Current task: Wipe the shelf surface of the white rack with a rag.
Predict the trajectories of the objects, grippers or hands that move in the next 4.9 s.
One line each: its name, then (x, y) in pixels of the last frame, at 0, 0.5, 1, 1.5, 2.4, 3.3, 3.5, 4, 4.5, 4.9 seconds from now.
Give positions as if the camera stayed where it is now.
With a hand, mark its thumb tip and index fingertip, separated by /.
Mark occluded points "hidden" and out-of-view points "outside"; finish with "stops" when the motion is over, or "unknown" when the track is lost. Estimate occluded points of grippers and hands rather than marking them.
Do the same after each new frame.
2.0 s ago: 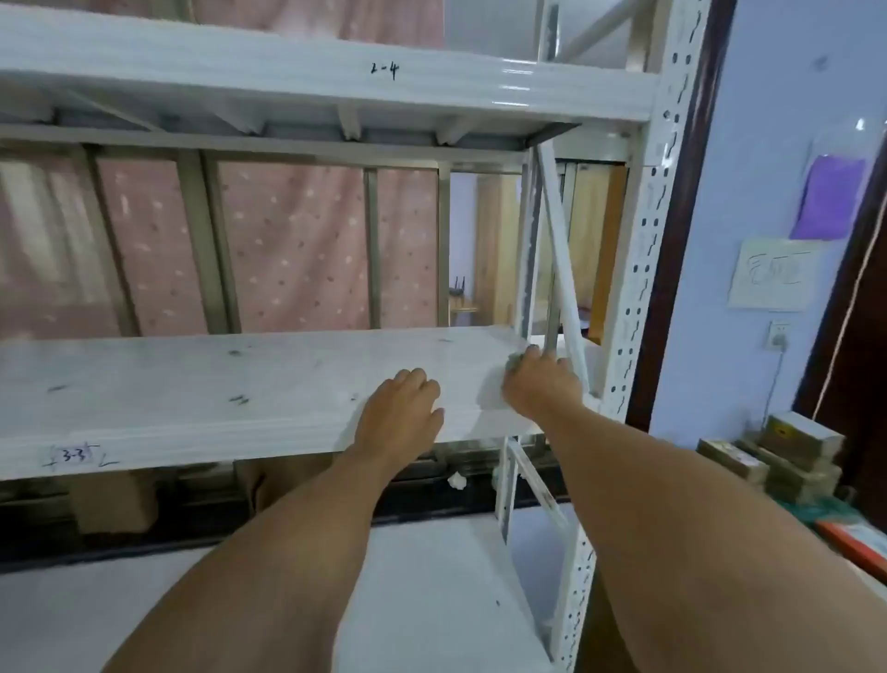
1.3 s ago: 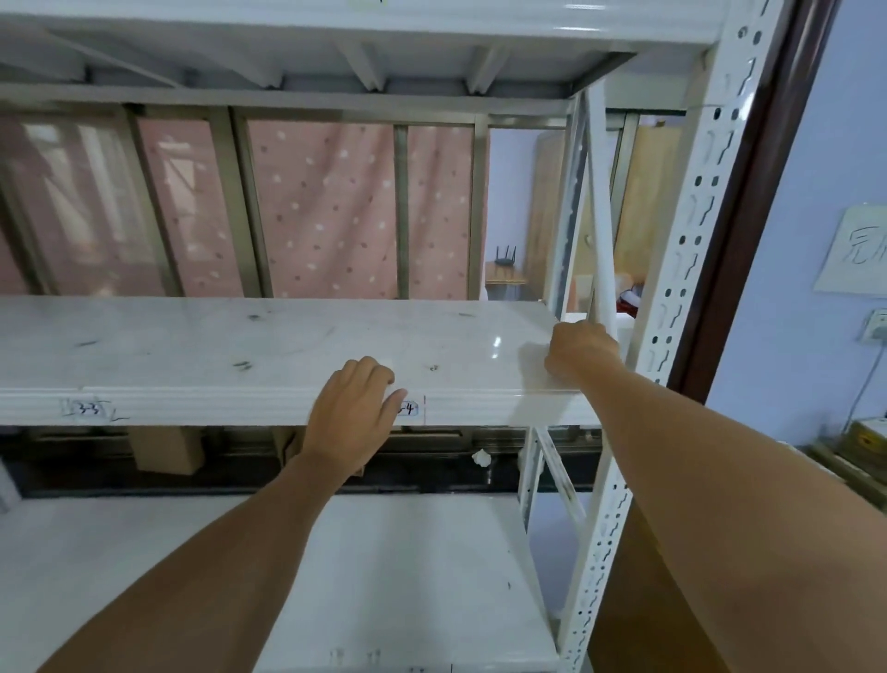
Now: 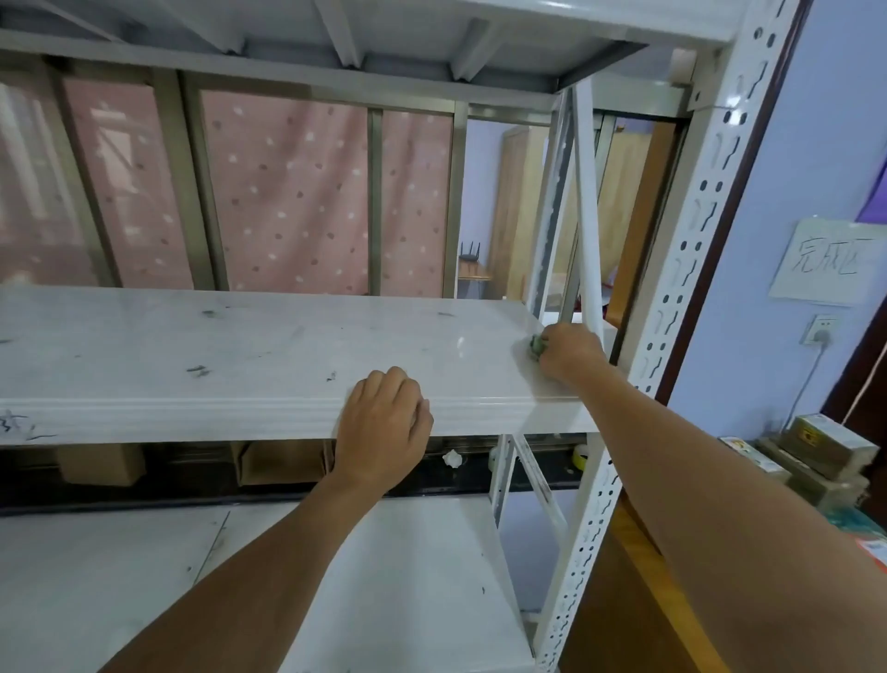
green rag: (536, 346) (468, 334) (504, 325) (478, 310) (516, 336) (427, 321) (411, 343) (456, 318) (478, 308) (436, 355)
left hand: (417, 399)/(408, 410) (412, 392)/(399, 411) (439, 397)/(406, 407) (435, 398)/(408, 402) stops
right hand: (551, 347)/(554, 348) (478, 341)/(475, 329) (516, 326)/(510, 316) (488, 311)/(478, 307) (530, 340)/(521, 337) (443, 323)/(424, 316) (427, 344)/(408, 336) (471, 306)/(455, 306) (487, 304)/(483, 302) (453, 351)/(436, 344)

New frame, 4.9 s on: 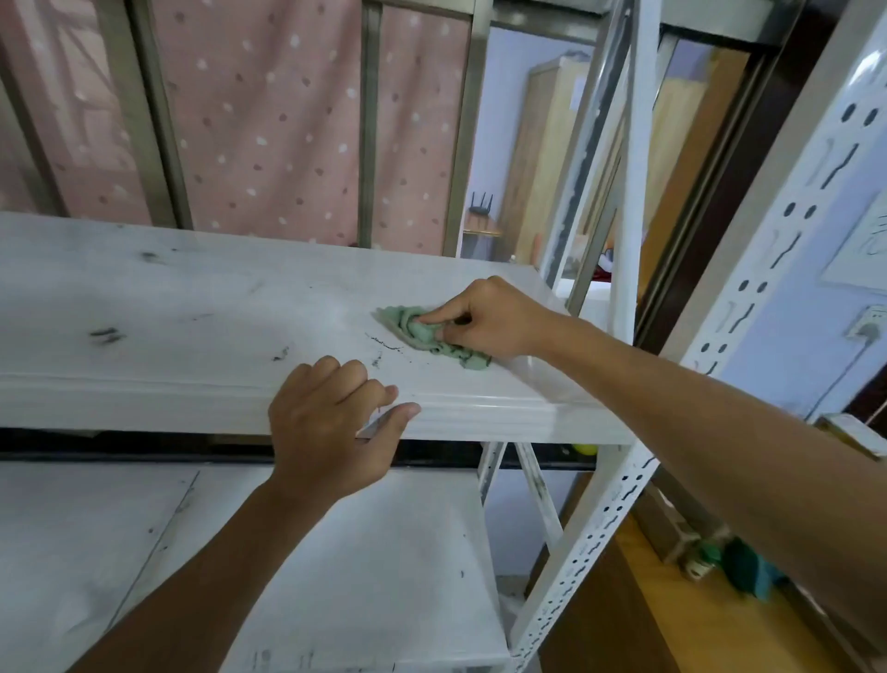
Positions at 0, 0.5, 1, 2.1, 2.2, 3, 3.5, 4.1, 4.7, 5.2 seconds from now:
green rag: (423, 332) (545, 311) (431, 338) (384, 340) (423, 343) (269, 336) (403, 310) (373, 311) (268, 293) (378, 266)
left hand: (408, 386)/(378, 399) (410, 386)/(380, 399) (412, 388)/(379, 400) (242, 399)/(229, 386) (203, 397)/(185, 382) (187, 380)/(154, 391) (188, 382)/(154, 396) (240, 382)/(207, 399) (245, 376)/(199, 399) (245, 373)/(195, 396)
right hand: (444, 329)/(424, 318) (575, 309)/(561, 315) (461, 340)/(445, 341) (415, 353)/(424, 345) (446, 346)/(460, 350) (303, 344)/(306, 343) (426, 321)/(433, 318) (400, 302)/(397, 309) (295, 295)/(276, 288) (394, 254)/(397, 266)

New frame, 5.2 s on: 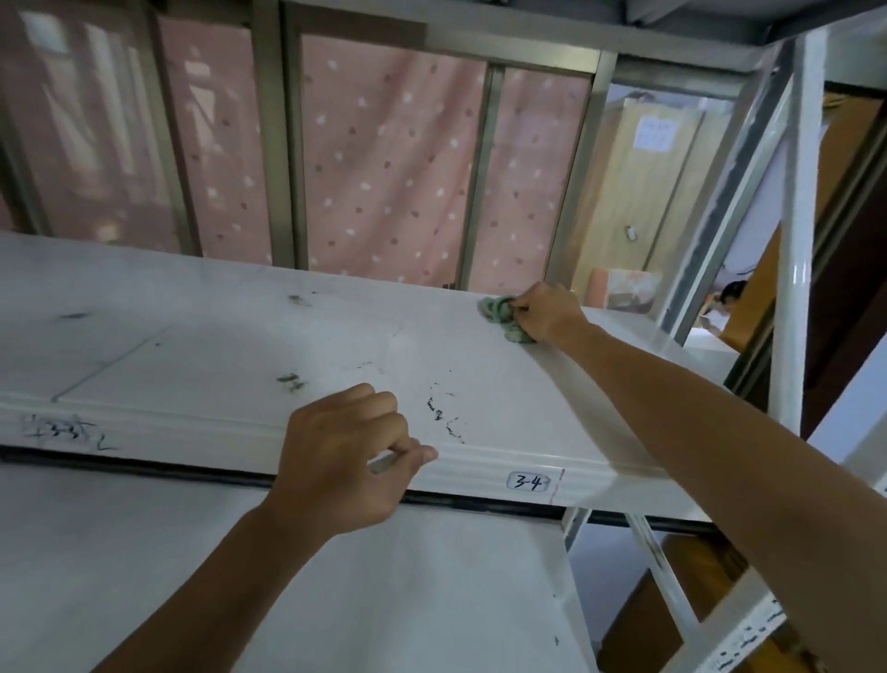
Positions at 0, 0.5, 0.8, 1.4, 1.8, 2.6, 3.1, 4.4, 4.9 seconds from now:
green rag: (502, 314) (376, 301) (364, 365) (384, 286) (283, 285) (255, 384) (136, 345) (268, 372) (238, 408)
left hand: (434, 431)/(387, 452) (417, 419)/(382, 446) (416, 425)/(383, 444) (363, 430)/(326, 430) (364, 433)/(328, 432) (299, 432)/(281, 431) (176, 444)/(157, 446) (240, 434)/(262, 412) (181, 425)/(190, 419)
right hand: (521, 303)/(519, 314) (400, 305)/(378, 301) (399, 366)/(372, 354) (398, 283)/(398, 282) (310, 287)/(294, 281) (297, 369)/(267, 365) (172, 332)/(180, 350) (253, 393)/(282, 346) (231, 411)/(244, 346)

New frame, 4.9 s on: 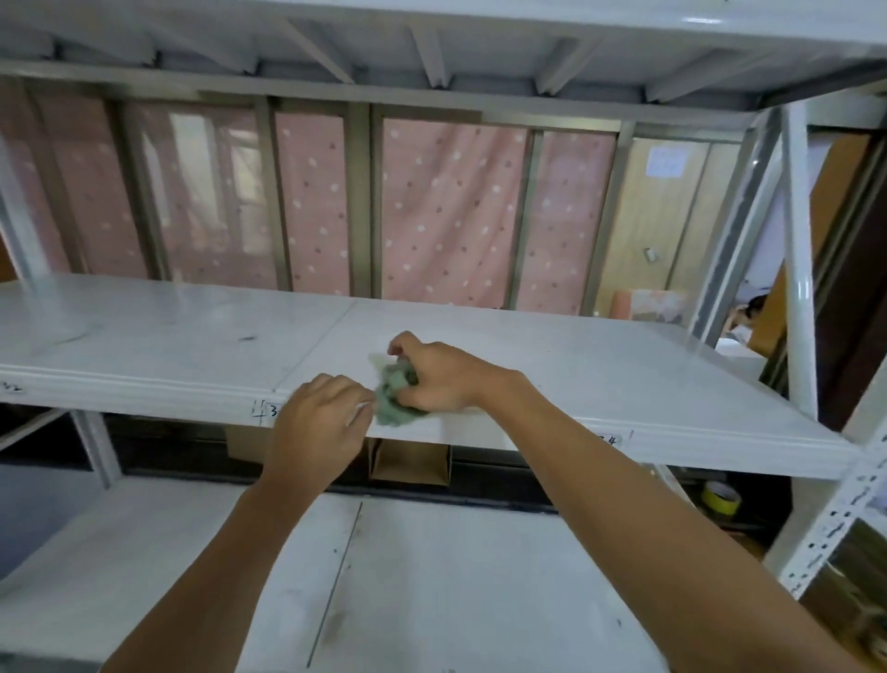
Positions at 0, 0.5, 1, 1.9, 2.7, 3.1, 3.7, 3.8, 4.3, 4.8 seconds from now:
green rag: (396, 393) (300, 391) (331, 377) (365, 308) (428, 341) (457, 310) (508, 365) (549, 356) (734, 379) (620, 378)
left hand: (366, 403)/(363, 402) (275, 401)/(275, 395) (315, 395)/(314, 399) (385, 367)/(381, 368) (448, 365)/(439, 381) (439, 351)/(426, 368) (440, 361)/(432, 373) (432, 361)/(430, 371) (440, 358)/(438, 371) (450, 366)/(450, 378)
right hand: (397, 393)/(394, 351) (291, 379)/(315, 376) (336, 375)/(342, 367) (376, 300)/(391, 306) (443, 334)/(458, 345) (474, 307)/(484, 307) (522, 358)/(539, 363) (565, 344)/(587, 356) (752, 370)/(771, 387) (645, 368)/(659, 382)

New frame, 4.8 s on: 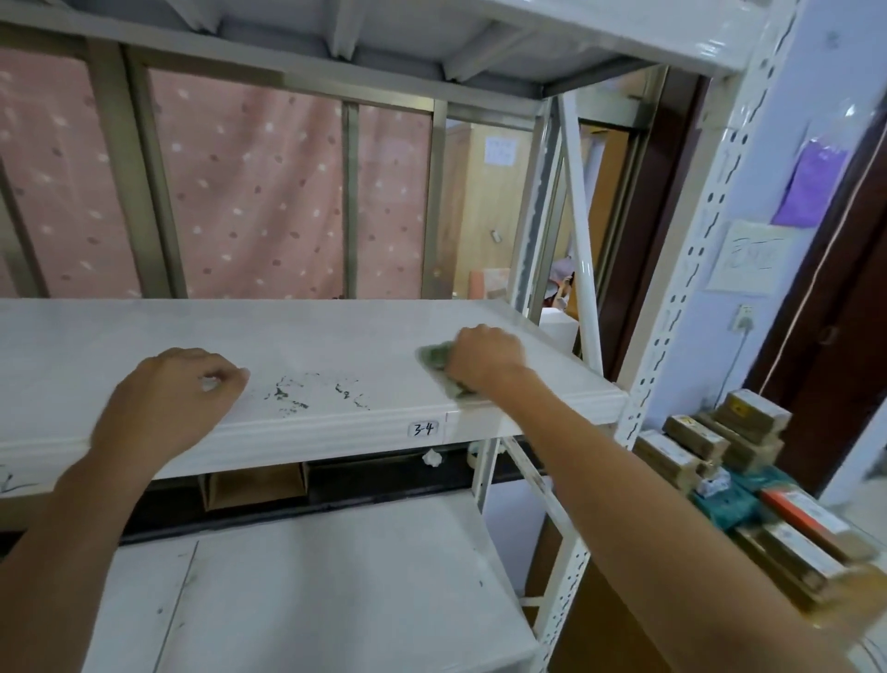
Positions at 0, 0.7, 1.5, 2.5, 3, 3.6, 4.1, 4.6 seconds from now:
green rag: (439, 359) (389, 366) (280, 382) outside outside outside outside outside
left hand: (241, 374)/(242, 388) (276, 365)/(283, 372) (85, 448)/(96, 449) outside outside outside outside outside
right hand: (460, 347)/(475, 358) (414, 358)/(422, 362) (308, 366)/(316, 369) outside outside/(1, 391) (25, 371)/(41, 370) outside outside/(0, 373)

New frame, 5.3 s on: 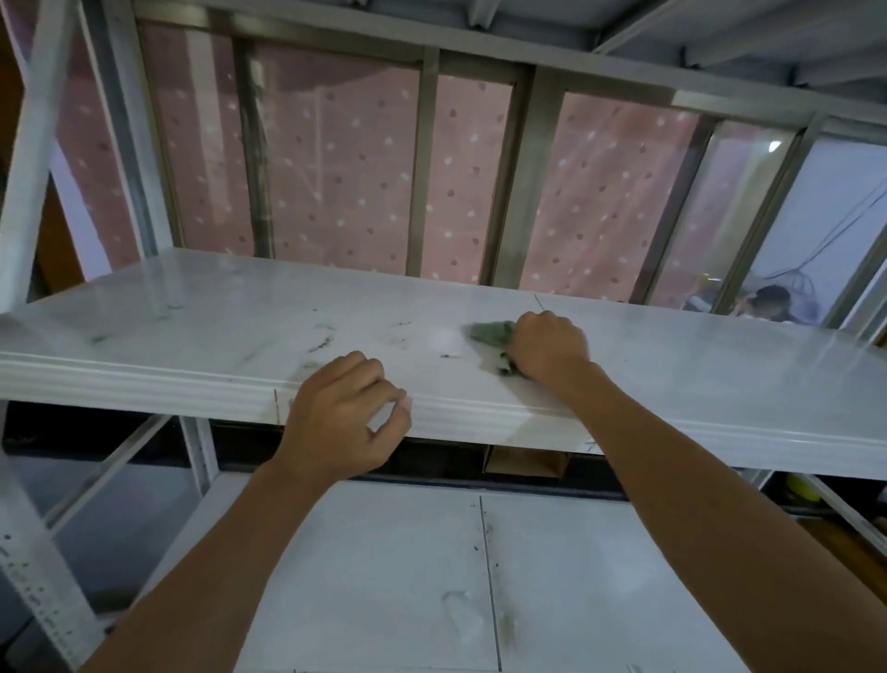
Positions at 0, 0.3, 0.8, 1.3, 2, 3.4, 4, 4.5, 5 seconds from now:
green rag: (495, 339) (499, 326) (435, 341) (496, 303) (373, 356) (486, 351) (391, 342) (319, 337) (352, 338)
left hand: (397, 382)/(384, 402) (393, 379)/(375, 411) (391, 381)/(379, 408) (390, 381)/(379, 404) (392, 383)/(386, 400) (310, 386)/(311, 387) (230, 372)/(219, 376) (150, 340)/(157, 324) (208, 338)/(201, 331)
right hand: (526, 334)/(531, 340) (519, 325)/(525, 329) (463, 340)/(467, 347) (513, 301)/(520, 302) (392, 342)/(372, 335) (518, 349)/(520, 350) (419, 346)/(417, 351) (348, 336)/(346, 340) (390, 334)/(391, 340)

